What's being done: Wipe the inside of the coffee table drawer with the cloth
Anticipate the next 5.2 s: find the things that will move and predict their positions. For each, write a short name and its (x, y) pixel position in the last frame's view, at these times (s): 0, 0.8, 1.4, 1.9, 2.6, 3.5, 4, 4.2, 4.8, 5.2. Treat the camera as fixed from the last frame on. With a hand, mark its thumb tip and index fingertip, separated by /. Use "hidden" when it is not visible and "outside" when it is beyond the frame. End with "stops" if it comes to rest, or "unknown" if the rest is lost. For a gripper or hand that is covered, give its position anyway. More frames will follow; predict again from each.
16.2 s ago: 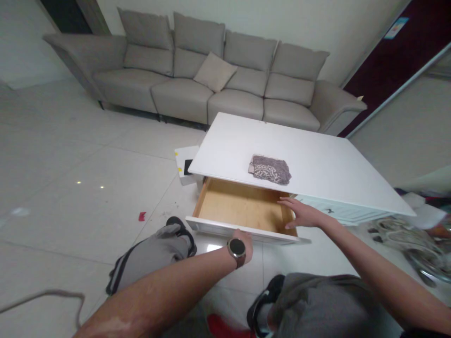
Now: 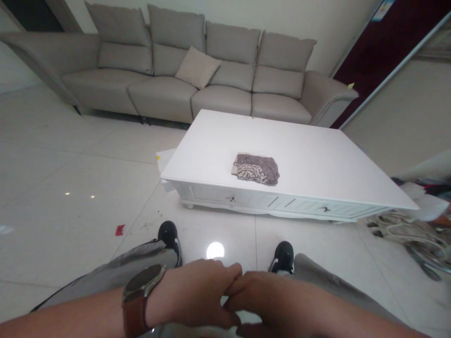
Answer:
patterned grey-brown cloth: (256, 169) (256, 169) (256, 169) (256, 169) (256, 169) (240, 173) (226, 226) (219, 214) (222, 216) (203, 206)
white-fronted wooden drawer: (231, 198) (231, 197) (231, 204) (234, 215) (233, 227) stops
left hand: (233, 327)/(238, 288) (200, 241)/(203, 229) (200, 239)/(201, 231) (200, 246)/(206, 227) (202, 269)/(209, 250) (229, 240)/(225, 231) (232, 206)/(233, 206) (223, 199)/(221, 198) (235, 239)/(233, 210) (206, 223)/(203, 197)
right hand: outside/(225, 330) (232, 213)/(231, 200) (229, 228)/(229, 213) (230, 253)/(228, 237) (225, 299)/(221, 281) (246, 179)/(248, 175) (235, 258)/(225, 237) (256, 293)/(238, 276) outside/(274, 325) unknown

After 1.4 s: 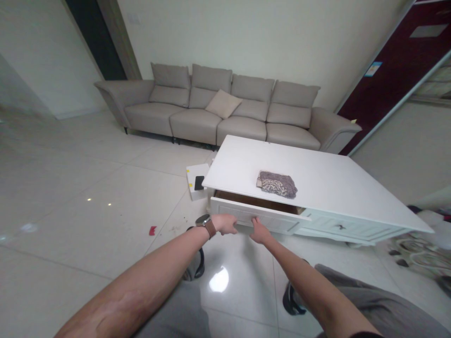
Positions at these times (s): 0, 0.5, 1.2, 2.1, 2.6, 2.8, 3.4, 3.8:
patterned grey-brown cloth: (276, 184) (276, 184) (276, 184) (265, 186) (264, 218) (253, 214) (246, 223) (229, 214)
white-fronted wooden drawer: (255, 212) (257, 222) (256, 233) stops
left hand: (237, 233)/(236, 229) (235, 241)/(238, 227) (236, 261)/(240, 248) (261, 235)/(255, 231) (266, 206)/(264, 208) (256, 202)/(252, 203) (258, 245)/(255, 220) (231, 229)/(228, 206)
right hand: (252, 236)/(251, 222) (254, 257)/(251, 243) (253, 296)/(247, 281) (270, 191)/(271, 188) (273, 241)/(263, 228) (291, 263)/(276, 253) (322, 303)/(306, 289) unknown

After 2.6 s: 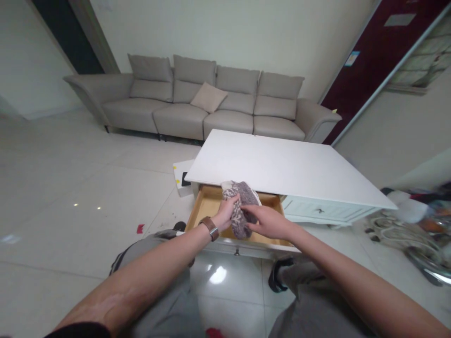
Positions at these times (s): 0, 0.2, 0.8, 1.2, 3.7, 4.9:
patterned grey-brown cloth: (240, 206) (233, 203) (232, 213) (216, 206) (214, 222) (218, 205)
left hand: (243, 194)/(243, 197) (235, 192)/(233, 193) (242, 233)/(240, 210) (217, 221)/(214, 199) (220, 233)/(213, 216) (222, 205)/(220, 197)
right hand: (246, 226)/(239, 215) (261, 243)/(249, 236) (285, 274)/(274, 265) unknown

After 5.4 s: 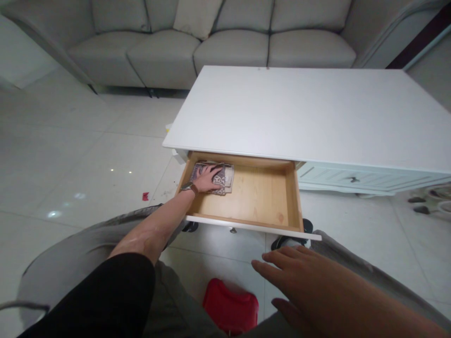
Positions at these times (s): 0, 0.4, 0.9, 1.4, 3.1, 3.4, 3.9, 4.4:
patterned grey-brown cloth: (213, 177) (213, 176) (240, 177) (269, 188) (209, 194) (210, 189) (213, 176) (212, 175)
left hand: (221, 187)/(221, 169) (215, 185)/(217, 167) (246, 191)/(245, 171) (283, 205)/(276, 183) (214, 204)/(213, 186) (216, 198)/(215, 181) (219, 184)/(219, 167) (214, 186)/(215, 169)
right hand: (275, 292)/(260, 276) (273, 294)/(258, 277) (278, 295)/(265, 285) (273, 300)/(268, 293) (265, 249)/(261, 237) (262, 253)/(263, 237) (258, 248)/(261, 237) (258, 246)/(257, 238)

